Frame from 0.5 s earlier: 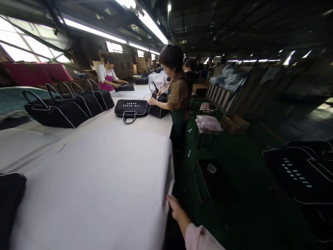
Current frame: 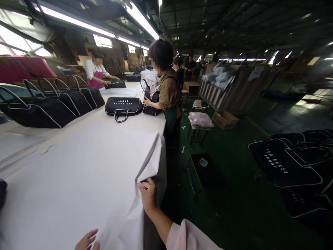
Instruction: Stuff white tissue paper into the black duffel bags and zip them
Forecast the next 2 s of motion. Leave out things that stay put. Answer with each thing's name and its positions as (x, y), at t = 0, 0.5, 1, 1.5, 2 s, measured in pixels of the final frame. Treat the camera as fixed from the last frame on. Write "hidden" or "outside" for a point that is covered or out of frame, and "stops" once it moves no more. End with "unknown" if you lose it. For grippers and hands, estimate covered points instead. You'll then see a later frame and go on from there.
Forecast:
white tissue paper sheet: (125, 184) (139, 190) (134, 199) (137, 196) (161, 205)

